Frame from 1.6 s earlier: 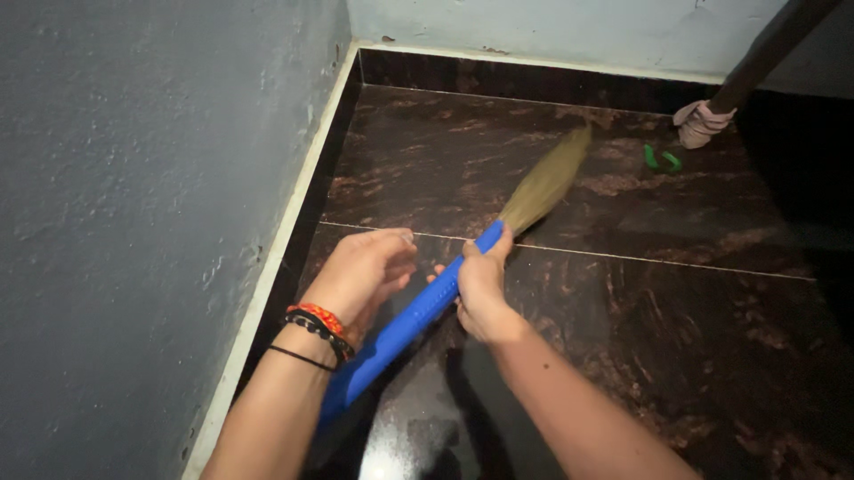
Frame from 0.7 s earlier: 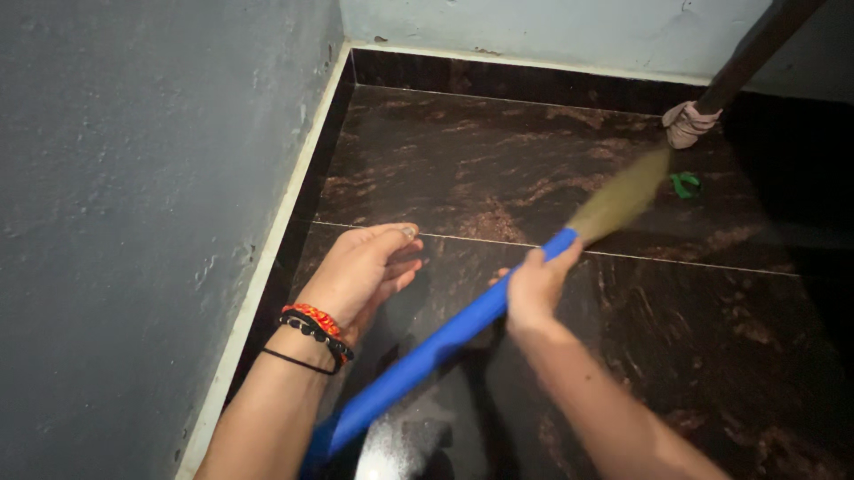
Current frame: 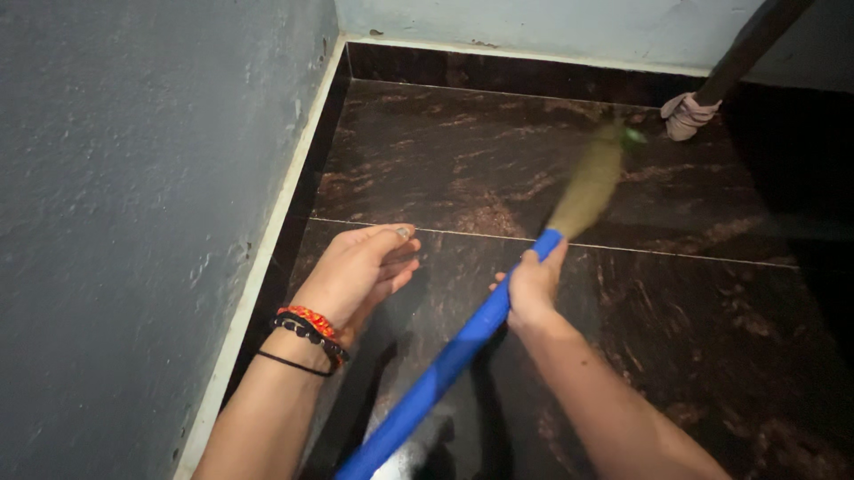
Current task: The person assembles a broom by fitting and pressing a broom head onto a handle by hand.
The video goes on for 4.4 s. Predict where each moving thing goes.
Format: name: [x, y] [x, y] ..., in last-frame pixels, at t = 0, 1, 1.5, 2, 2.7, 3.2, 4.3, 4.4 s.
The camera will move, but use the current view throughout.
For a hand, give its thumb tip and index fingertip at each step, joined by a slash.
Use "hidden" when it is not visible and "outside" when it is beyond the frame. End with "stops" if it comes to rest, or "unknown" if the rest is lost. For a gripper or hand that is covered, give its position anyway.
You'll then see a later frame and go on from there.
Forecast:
grass broom with blue handle: [548, 241] [465, 234] [473, 251] [468, 258] [489, 263] [567, 284] [583, 231] [591, 242]
green plastic scrap: [632, 136] [651, 148] [651, 148] [651, 148] [651, 148] [651, 148] [743, 159] [758, 172]
left hand: [403, 232]/[417, 237] [431, 297]/[421, 274] [433, 339]/[423, 297] [427, 342]/[429, 301] [457, 324]/[474, 296] [502, 321]/[526, 291] [538, 268]/[544, 238] [543, 260]/[554, 242]
right hand: [528, 253]/[561, 236] [447, 257]/[474, 242] [468, 266]/[491, 239] [476, 266]/[458, 231] [488, 287]/[483, 256] [548, 301]/[556, 263] [581, 231]/[572, 217] [587, 235]/[580, 225]

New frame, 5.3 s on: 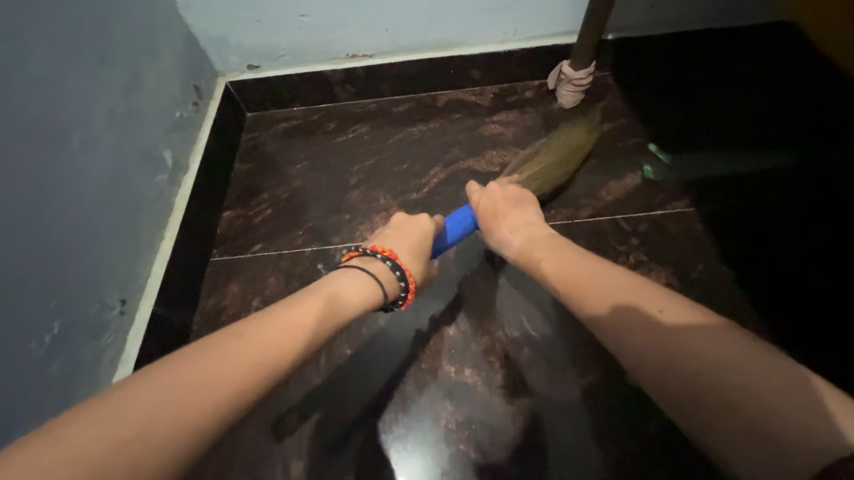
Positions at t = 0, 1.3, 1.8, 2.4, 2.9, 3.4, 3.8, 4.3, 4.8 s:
grass broom with blue handle: [478, 213] [526, 242] [516, 244] [567, 284] [544, 272] [547, 310] [530, 276] [472, 245] [496, 301]
green plastic scrap: [655, 161] [655, 161] [655, 161] [752, 250] [759, 259] [775, 299] [776, 334] stops
left hand: [432, 260]/[444, 227] [449, 285]/[481, 238] [440, 280]/[482, 238] [480, 312]/[529, 273] [441, 294]/[487, 259] [434, 323]/[494, 296] [469, 296]/[497, 262] [445, 258]/[501, 221] [457, 332]/[520, 280]
right hand: [486, 219]/[483, 196] [525, 263]/[534, 223] [521, 261]/[524, 224] [570, 294]/[575, 270] [556, 275]/[544, 245] [566, 310]/[567, 303] [543, 290]/[555, 274] [531, 255]/[525, 226] [553, 301]/[544, 277]

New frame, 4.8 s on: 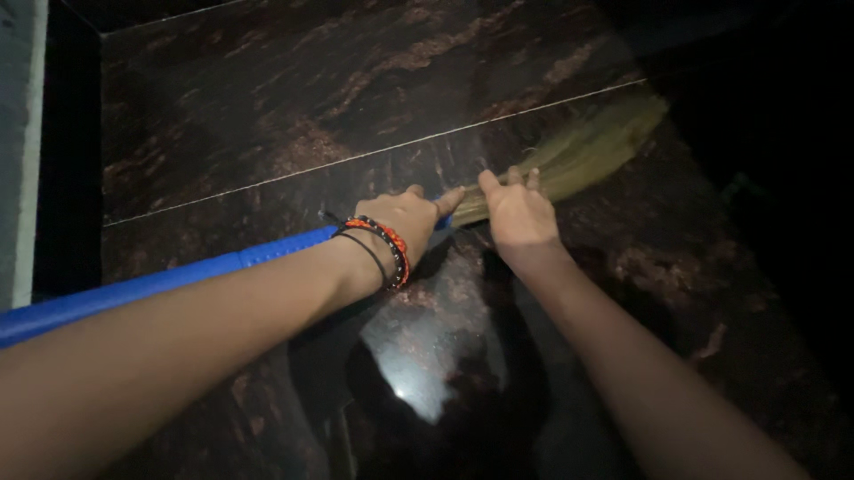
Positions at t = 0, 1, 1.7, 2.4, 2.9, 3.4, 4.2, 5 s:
grass broom with blue handle: [440, 217] [436, 227] [476, 278] [403, 271] [447, 285] [468, 269] [456, 267] [461, 238]
green plastic scrap: [741, 187] [741, 187] [756, 222] [819, 254] stops
left hand: [399, 258]/[462, 189] [393, 257]/[465, 194] [440, 314]/[502, 251] [365, 320]/[418, 235] [422, 312]/[470, 252] [449, 312]/[501, 244] [427, 295]/[488, 234] [414, 273]/[502, 213]
right hand: [504, 206]/[491, 182] [504, 215]/[497, 187] [540, 264]/[529, 248] [465, 231]/[454, 219] [514, 254]/[504, 245] [542, 251]/[534, 244] [526, 260]/[517, 231] [536, 243]/[541, 208]

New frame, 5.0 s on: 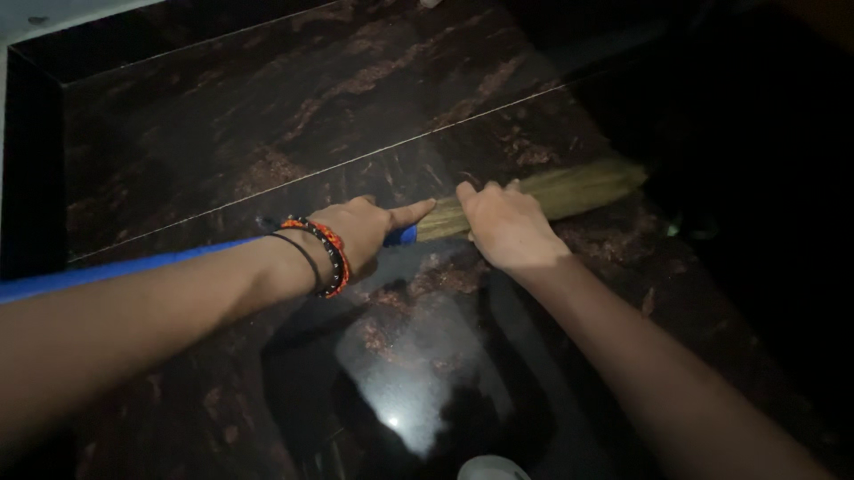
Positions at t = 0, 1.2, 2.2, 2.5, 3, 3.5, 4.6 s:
grass broom with blue handle: [404, 232] [469, 229] [485, 166] [472, 135] [440, 166] [453, 182] [456, 187]
left hand: [362, 265]/[436, 205] [436, 257]/[497, 204] [457, 172]/[529, 149] [439, 140]/[510, 114] [411, 173]/[474, 144] [428, 185]/[482, 167] [442, 198]/[484, 167]
right hand: [473, 231]/[474, 200] [521, 231]/[523, 206] [552, 185]/[554, 168] [547, 155]/[550, 134] [511, 186]/[511, 160] [531, 202]/[529, 174] [508, 189]/[510, 170]

